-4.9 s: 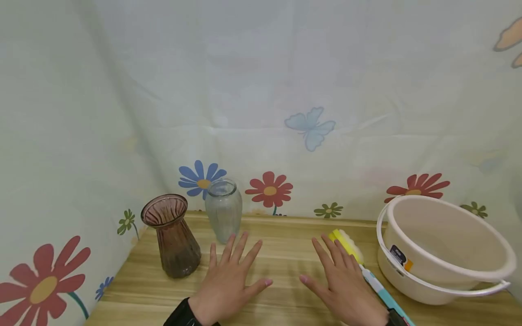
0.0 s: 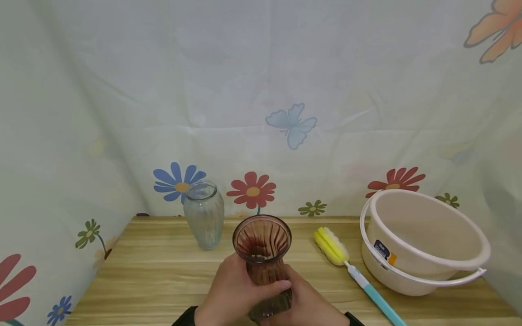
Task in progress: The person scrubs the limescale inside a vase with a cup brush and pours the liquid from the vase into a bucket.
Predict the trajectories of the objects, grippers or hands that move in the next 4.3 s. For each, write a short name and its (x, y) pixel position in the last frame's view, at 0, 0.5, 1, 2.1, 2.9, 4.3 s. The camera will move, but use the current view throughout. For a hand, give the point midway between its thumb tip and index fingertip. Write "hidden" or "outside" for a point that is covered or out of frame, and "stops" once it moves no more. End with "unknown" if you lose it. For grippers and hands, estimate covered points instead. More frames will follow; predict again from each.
brown ribbed glass vase: (266, 270) (281, 270) (285, 276) stops
left hand: (282, 260) (297, 261) (301, 265) (301, 267) (302, 267) (296, 268)
right hand: (268, 283) (281, 282) (284, 286) (283, 293) stops

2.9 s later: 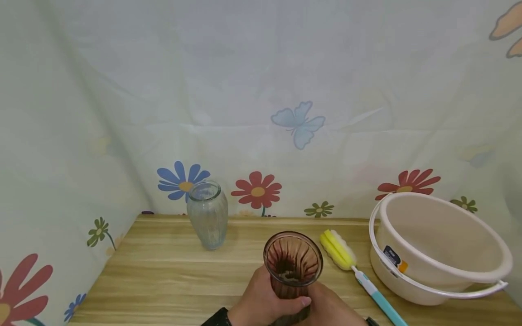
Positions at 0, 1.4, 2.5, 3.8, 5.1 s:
right hand: (286, 296) (286, 296) (288, 297) (350, 275) (338, 288)

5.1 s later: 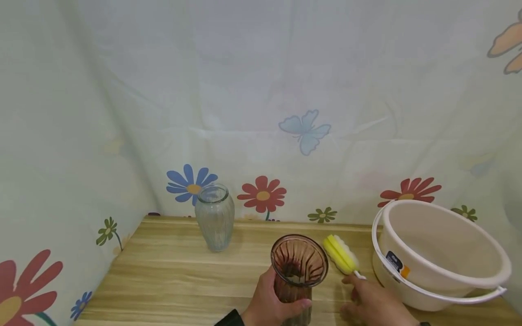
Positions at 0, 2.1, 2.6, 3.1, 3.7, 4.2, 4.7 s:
cup brush with yellow sponge head and teal handle: (361, 277) (361, 277) (364, 276) (365, 275) (358, 257) (354, 245) (366, 257)

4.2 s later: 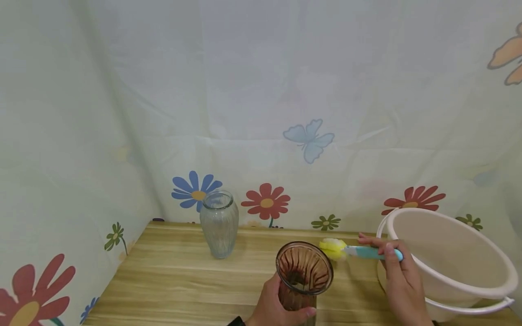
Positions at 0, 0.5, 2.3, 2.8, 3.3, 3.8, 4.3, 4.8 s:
cup brush with yellow sponge head and teal handle: (359, 252) (371, 264) hidden hidden (380, 276) (372, 273) (365, 267) (355, 267)
right hand: (383, 249) (393, 243) unknown

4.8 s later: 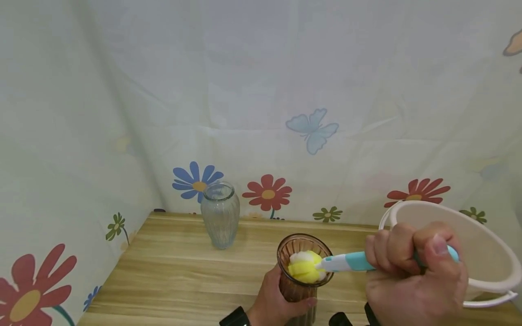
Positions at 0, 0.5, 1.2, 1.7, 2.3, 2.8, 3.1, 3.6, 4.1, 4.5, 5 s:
cup brush with yellow sponge head and teal handle: (358, 262) (348, 260) (337, 260) (324, 255) (316, 260) (315, 256) (317, 253) (322, 254) (317, 256) stops
right hand: (424, 245) (401, 241) (373, 233) (348, 222) (318, 225) (322, 222) (323, 221) (349, 224) (339, 225) (332, 229) (335, 230)

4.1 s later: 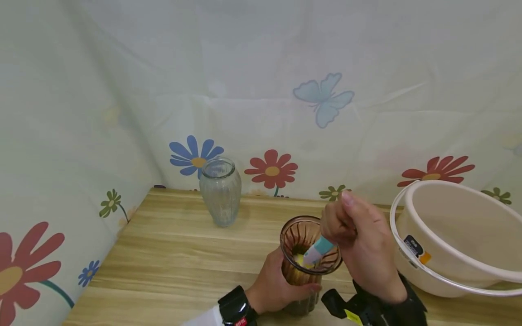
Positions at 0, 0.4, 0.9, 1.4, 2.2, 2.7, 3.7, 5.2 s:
cup brush with yellow sponge head and teal handle: (324, 245) (321, 250) (322, 247) (327, 245) (334, 239) (323, 245) (334, 249) (314, 254)
right hand: (351, 212) (343, 216) (346, 217) (360, 216) (366, 205) (338, 213) (371, 227) (311, 232)

